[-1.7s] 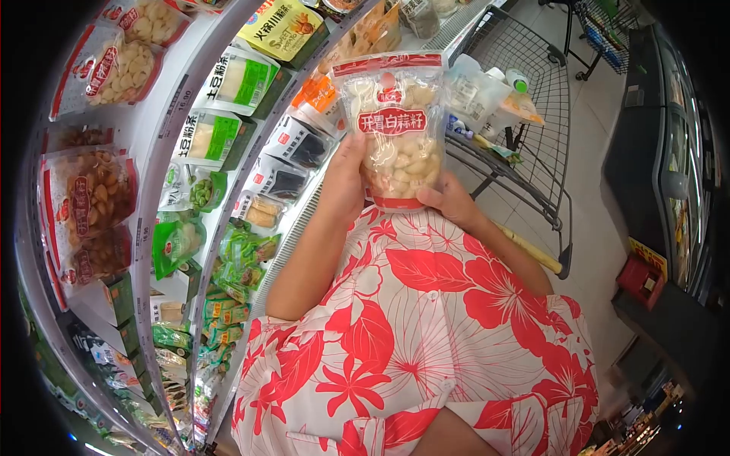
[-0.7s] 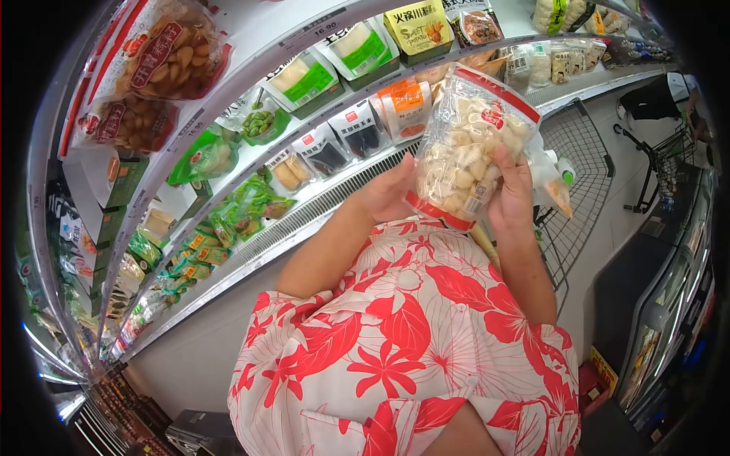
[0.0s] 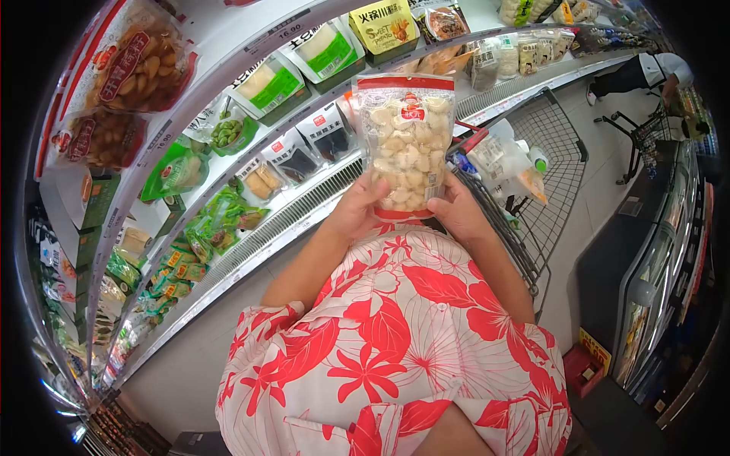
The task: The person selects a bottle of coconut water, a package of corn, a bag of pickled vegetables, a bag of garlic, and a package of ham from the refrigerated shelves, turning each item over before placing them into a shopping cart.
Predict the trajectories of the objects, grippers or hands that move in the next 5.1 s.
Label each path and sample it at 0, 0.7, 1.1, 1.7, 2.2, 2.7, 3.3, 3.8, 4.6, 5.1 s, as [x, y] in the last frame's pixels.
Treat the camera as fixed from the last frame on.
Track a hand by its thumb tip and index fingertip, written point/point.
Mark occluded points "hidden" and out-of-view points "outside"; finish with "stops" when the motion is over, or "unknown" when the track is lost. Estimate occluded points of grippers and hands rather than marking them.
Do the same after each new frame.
left hand: [386, 179]/[401, 153] [382, 153]/[403, 153] [379, 147]/[403, 144] [359, 115]/[383, 120] [363, 116]/[379, 121] [356, 122]/[359, 126] [358, 123]/[359, 131] [357, 127]/[359, 132] [348, 136]/[352, 137] [361, 138]/[367, 134]
right hand: [427, 200]/[423, 164] [418, 215]/[435, 164] [416, 217]/[434, 165] [413, 219]/[431, 168] [412, 220]/[428, 171] [412, 221]/[427, 172] [414, 223]/[426, 173] [414, 223]/[426, 173] [414, 221]/[426, 170] [433, 211]/[428, 164]

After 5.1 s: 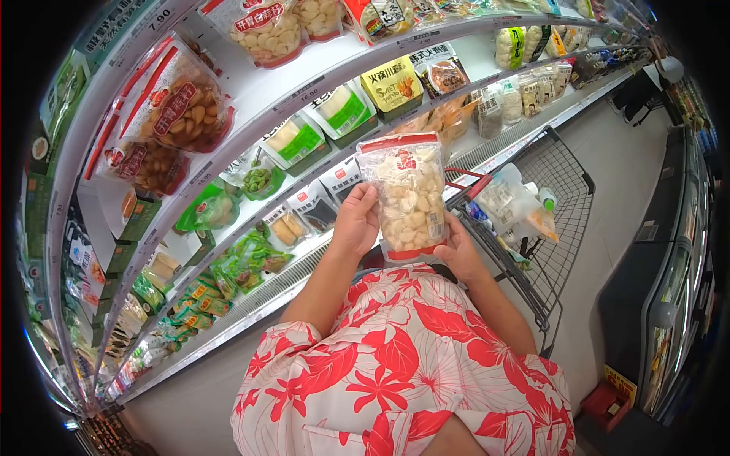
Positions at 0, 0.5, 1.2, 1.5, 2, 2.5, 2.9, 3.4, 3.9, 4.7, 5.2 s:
clear red-trimmed bag of white garlic cloves: [406, 196] [407, 206] [352, 163] [340, 168] [316, 60] [245, 44] [254, 38] stops
left hand: [372, 188]/[377, 185] [375, 194]/[381, 192] [321, 196]/[374, 158] [289, 192]/[353, 156] [282, 108]/[287, 82] [248, 57]/[230, 63] [266, 63]/[222, 72] [448, 179]/[449, 163] [481, 239]/[486, 222] [497, 243]/[498, 227] [523, 233]/[519, 210]
right hand: [435, 250]/[432, 209] [426, 248]/[419, 215] [391, 266]/[382, 207] [402, 222]/[390, 196] [337, 132]/[339, 91] [288, 66]/[302, 46] [400, 201]/[397, 178] [533, 292]/[548, 283] [528, 298]/[540, 291] [535, 304]/[555, 294] [561, 289]/[576, 280]

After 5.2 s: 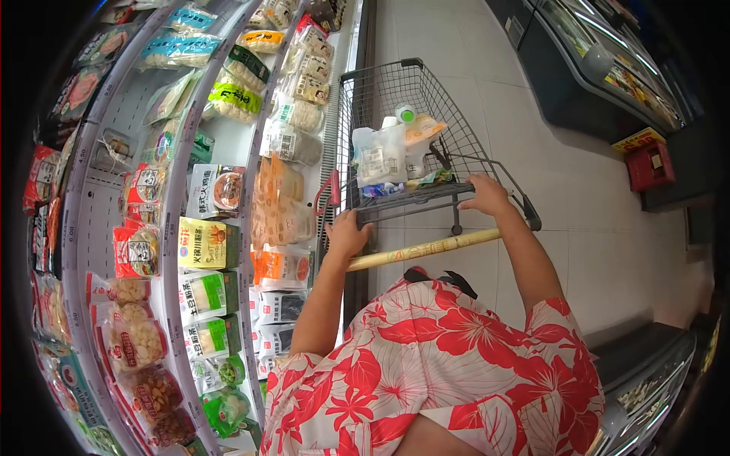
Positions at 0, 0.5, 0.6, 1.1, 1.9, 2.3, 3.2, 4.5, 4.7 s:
left hand: [372, 225]/[353, 212] [382, 183]/[363, 177] [383, 173]/[365, 167] [385, 104]/[369, 96] [406, 54]/[398, 54] [426, 47]/[421, 55] [484, 28]/[480, 31] [493, 14]/[494, 19] [484, 9]/[487, 14]
right hand: [462, 208]/[469, 181] [467, 164]/[471, 138] [466, 155]/[469, 129] [477, 91]/[479, 66] [506, 36]/[508, 34] [514, 25]/[512, 26] outside outside outside

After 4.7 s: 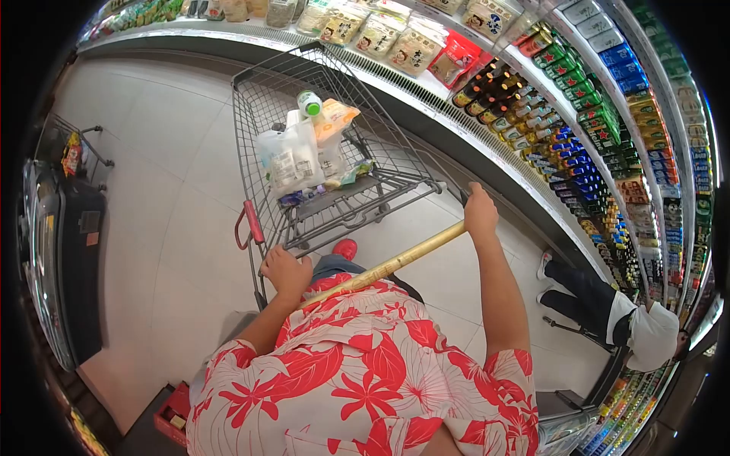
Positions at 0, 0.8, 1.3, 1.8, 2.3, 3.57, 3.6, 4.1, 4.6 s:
left hand: [302, 258]/[280, 245] [359, 209]/[334, 208] [369, 178]/[340, 182] [362, 158]/[329, 160] [359, 158]/[330, 154] [374, 113]/[361, 109] [374, 113]/[362, 109] [379, 107]/[361, 105] [379, 108]/[361, 102]
right hand: [473, 195]/[473, 188] [475, 99]/[473, 99] [458, 66]/[457, 66] [433, 47]/[435, 50] [435, 50]/[435, 52] [416, 45]/[415, 42] [416, 45]/[415, 42] [415, 47]/[418, 46] [418, 48]/[421, 46]

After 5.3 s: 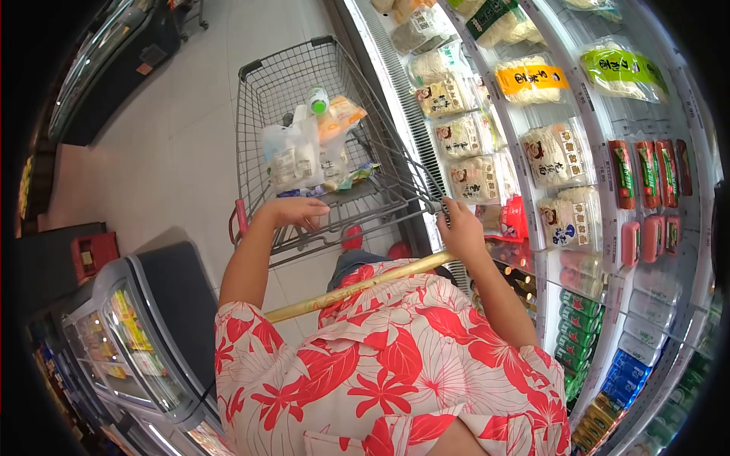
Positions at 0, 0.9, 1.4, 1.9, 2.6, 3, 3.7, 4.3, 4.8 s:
green and clear packet of pickled vegetables: [348, 179] [361, 171] [342, 164] [341, 166] [341, 169] [345, 176] [348, 169] stops
left hand: [324, 220]/[324, 213] [357, 187]/[351, 185] [335, 165]/[335, 164] [331, 162]/[329, 157] [327, 177]/[324, 175] [330, 189]/[324, 187] [309, 187]/[305, 186] [315, 184]/[312, 187] [315, 190]/[311, 189]

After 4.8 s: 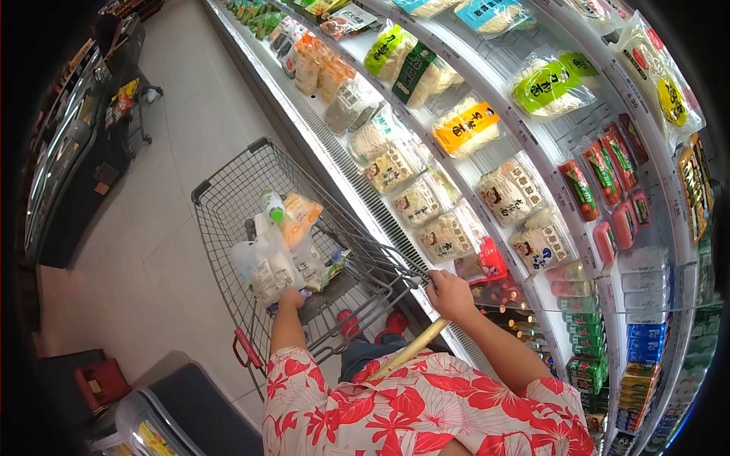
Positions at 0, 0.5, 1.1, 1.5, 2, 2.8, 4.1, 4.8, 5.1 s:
white plastic bag with black Chinese lettering: [269, 267] [265, 265] [262, 255] [263, 252] [261, 269] [445, 311] [306, 278] [284, 268] [275, 263]
left hand: [302, 299]/[297, 298] [271, 286]/[259, 287] [283, 260]/[270, 256] [273, 268]/[271, 270] [247, 279]/[254, 279] [377, 316]/[389, 284] [267, 292]/[266, 274] [260, 274]/[260, 273] [251, 270]/[244, 267]
right hand: [432, 284]/[435, 280] [425, 281]/[426, 274] [423, 280]/[429, 277] [423, 274]/[429, 272] [419, 275]/[427, 271] [469, 340]/[439, 307] [427, 294]/[416, 282] [417, 308]/[423, 304] [420, 308]/[426, 305]

